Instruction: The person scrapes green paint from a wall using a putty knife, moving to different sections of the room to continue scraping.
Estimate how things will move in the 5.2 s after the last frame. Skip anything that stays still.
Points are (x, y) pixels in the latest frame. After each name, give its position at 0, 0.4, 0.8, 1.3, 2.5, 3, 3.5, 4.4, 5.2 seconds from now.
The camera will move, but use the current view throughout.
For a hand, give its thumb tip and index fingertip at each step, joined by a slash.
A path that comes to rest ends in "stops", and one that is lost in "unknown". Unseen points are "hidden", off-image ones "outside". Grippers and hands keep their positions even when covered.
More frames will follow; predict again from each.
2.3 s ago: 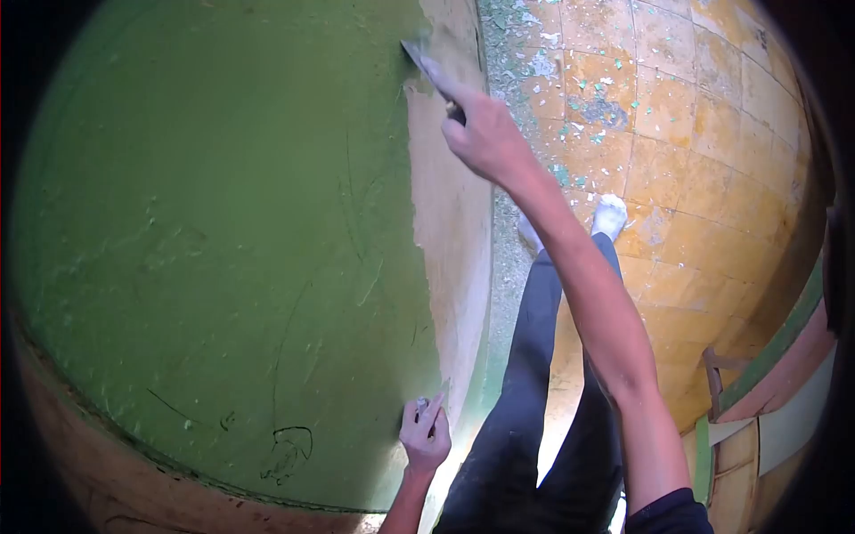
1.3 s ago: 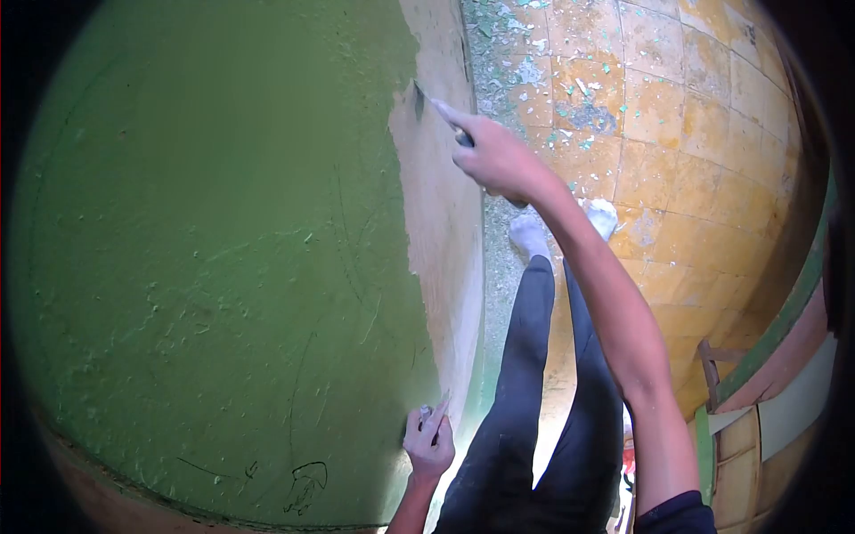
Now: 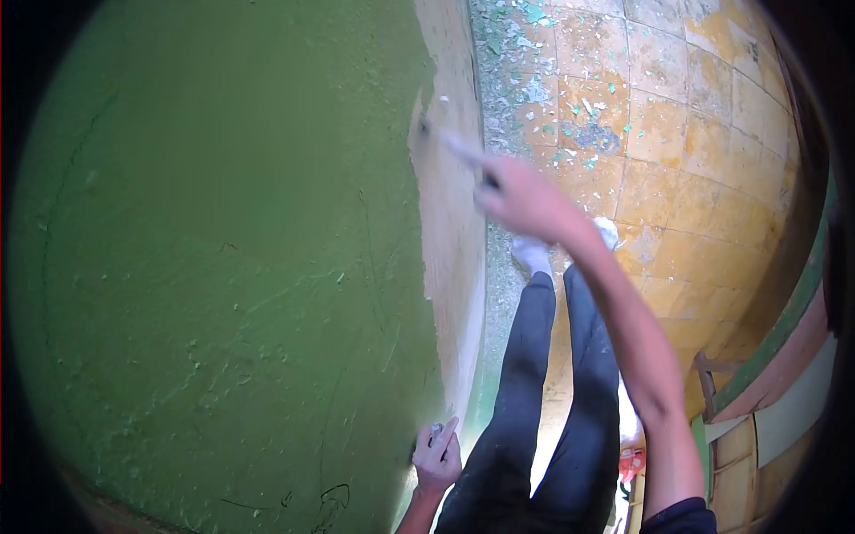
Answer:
putty knife with dark green handle: (484, 172) (481, 188) (485, 113) (479, 164) (465, 145) (478, 117) (475, 107) (465, 132) (456, 154)
right hand: (490, 184)/(447, 121) (483, 178)/(445, 118) (491, 132)/(450, 79) (486, 170)/(435, 106) (452, 154)/(452, 109) (475, 122)/(455, 96) (478, 112)/(449, 85) (470, 131)/(457, 103) (467, 172)/(444, 125)

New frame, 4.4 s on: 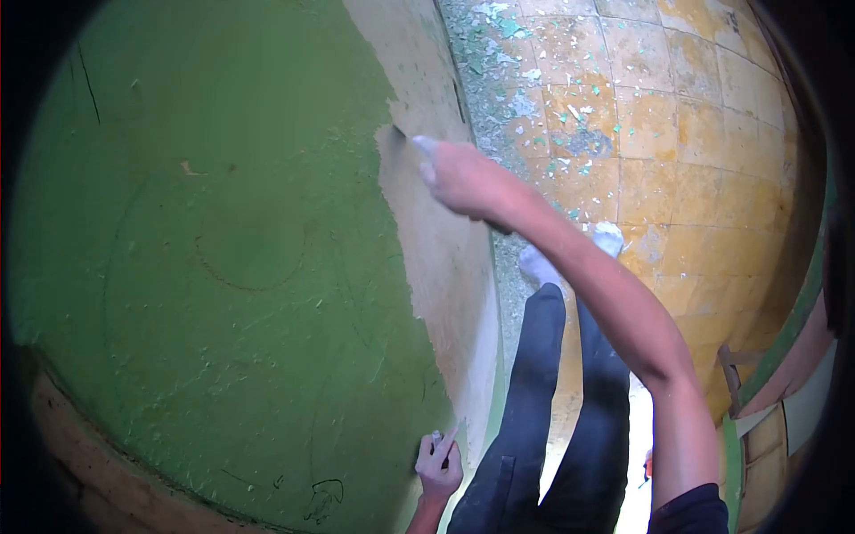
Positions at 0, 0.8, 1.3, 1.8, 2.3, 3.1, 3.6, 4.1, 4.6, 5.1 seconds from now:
putty knife with dark green handle: (434, 162) (424, 184) (423, 132) (434, 131) (446, 177) (437, 304) (447, 373) (441, 332) (446, 360) (449, 379)
right hand: (435, 161)/(426, 135) (434, 200)/(411, 159) (432, 152)/(406, 109) (434, 131)/(404, 95) (457, 186)/(427, 147) (437, 315)/(420, 277) (445, 377)/(434, 345) (444, 348)/(432, 313) (449, 367)/(440, 335) (448, 371)/(436, 342)

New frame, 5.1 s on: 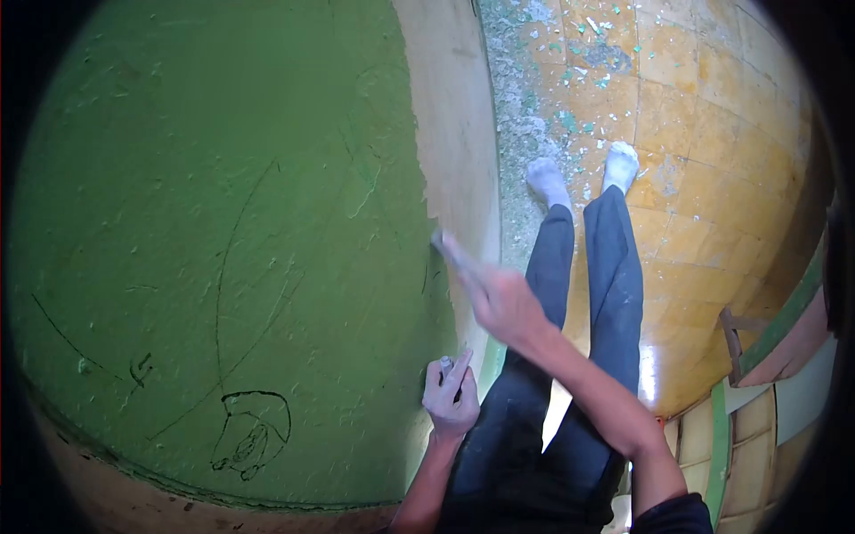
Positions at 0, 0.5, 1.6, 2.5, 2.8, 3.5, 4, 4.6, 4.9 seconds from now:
putty knife with dark green handle: (465, 272) (452, 170) (448, 167) outside outside outside (604, 68) (734, 204) outside
small metal scraper: (448, 367) (446, 371) (447, 370) (447, 370) (447, 368) (446, 370) (453, 372) (479, 338) (452, 159)
left hand: (463, 372)/(465, 351) (463, 371)/(466, 350) (464, 373)/(469, 352) (463, 371)/(466, 350) (463, 372)/(467, 350) (462, 375)/(466, 353) (471, 378)/(476, 357) (513, 341)/(516, 306) (518, 170)/(511, 103)
right hand: (463, 262)/(448, 217) (454, 192)/(441, 137) (442, 142)/(419, 91) outside outside outside (595, 84)/(574, 34) (730, 195)/(728, 193) outside

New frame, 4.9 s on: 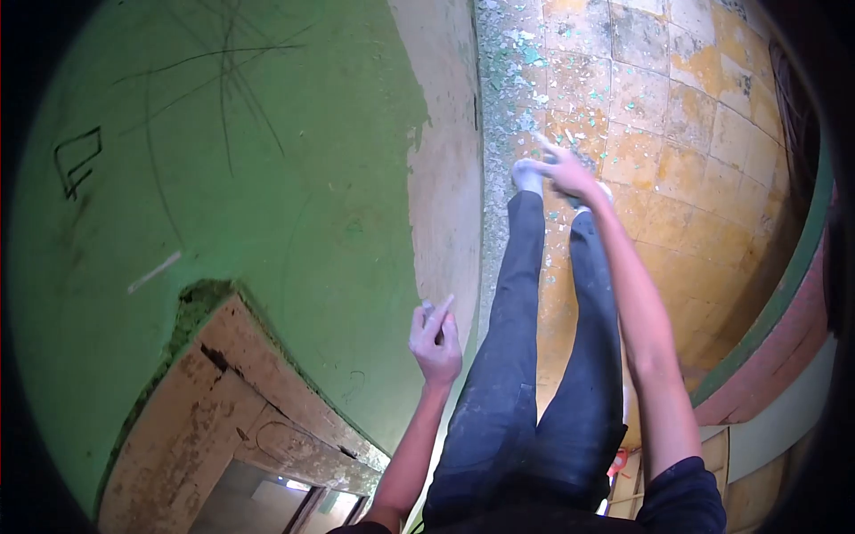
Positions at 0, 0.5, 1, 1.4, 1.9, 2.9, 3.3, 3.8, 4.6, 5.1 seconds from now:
putty knife with dark green handle: (562, 170) (447, 175) (442, 159) (446, 133) (448, 146) (451, 188) (453, 159) (449, 192) (452, 186) (445, 162)
small metal scraper: (429, 314) (390, 279) (394, 276) (394, 277) (395, 277) (397, 271) (397, 270) (399, 273) stops
left hand: (446, 317)/(448, 297) (405, 282)/(408, 259) (408, 280)/(411, 256) (409, 282)/(413, 257) (408, 282)/(412, 256) (410, 277)/(416, 252) (410, 275)/(415, 249) (413, 279)/(418, 255) stops
right hand: (533, 167)/(537, 135) (451, 185)/(428, 144) (450, 174)/(424, 128) (455, 158)/(425, 115) (453, 151)/(422, 105) (457, 193)/(432, 154) (461, 174)/(435, 131) (453, 199)/(436, 157) (459, 185)/(434, 143) (454, 172)/(431, 124)

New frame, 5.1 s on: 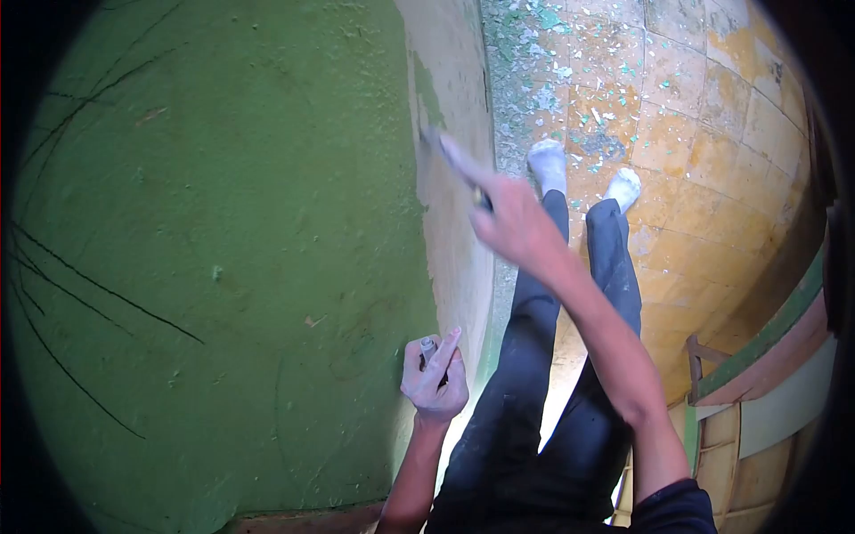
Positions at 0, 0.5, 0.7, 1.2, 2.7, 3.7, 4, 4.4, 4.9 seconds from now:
putty knife with dark green handle: (476, 192) (471, 114) (484, 179) (484, 176) (489, 204) (489, 163) (483, 158) (487, 160) (477, 145)
left hand: (448, 352)/(453, 329) (450, 350)/(455, 326) (447, 350)/(453, 327) (447, 350)/(452, 325) (450, 339)/(457, 315) stops
right hand: (489, 206)/(450, 134) (492, 153)/(446, 84) (492, 191)/(448, 121) (490, 184)/(452, 119) (496, 210)/(458, 150) (493, 168)/(454, 107) (488, 159)/(452, 97) (503, 177)/(459, 118) (489, 156)/(449, 91)

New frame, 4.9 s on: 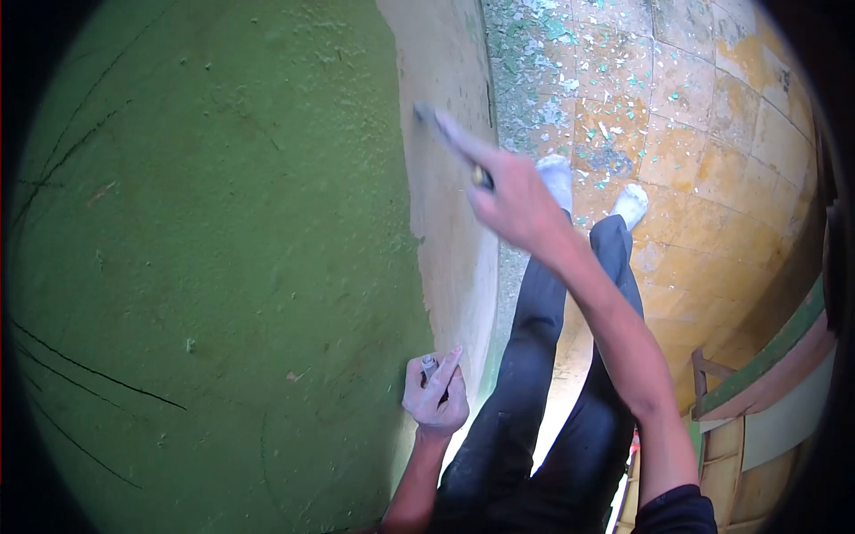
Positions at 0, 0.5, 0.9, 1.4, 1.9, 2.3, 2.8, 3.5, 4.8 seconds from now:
putty knife with dark green handle: (477, 171) (481, 217) (486, 157) (493, 163) (492, 187) (497, 156) (713, 371) hidden hidden
small metal scraper: (430, 367) (431, 366) (430, 369) (429, 369) (428, 375) (429, 373) (445, 397) (564, 378) hidden
left hand: (447, 367)/(454, 345) (448, 366)/(455, 344) (451, 373)/(457, 350) (453, 374)/(456, 350) (450, 378)/(454, 356) (450, 379)/(454, 357) (456, 399)/(461, 383) (576, 395)/(586, 365) unknown
right hand: (489, 182)/(448, 114) (487, 210)/(450, 143) (493, 181)/(455, 124) (498, 187)/(460, 125) (488, 207)/(464, 151) (486, 162)/(475, 129) (715, 359)/(725, 335) unknown

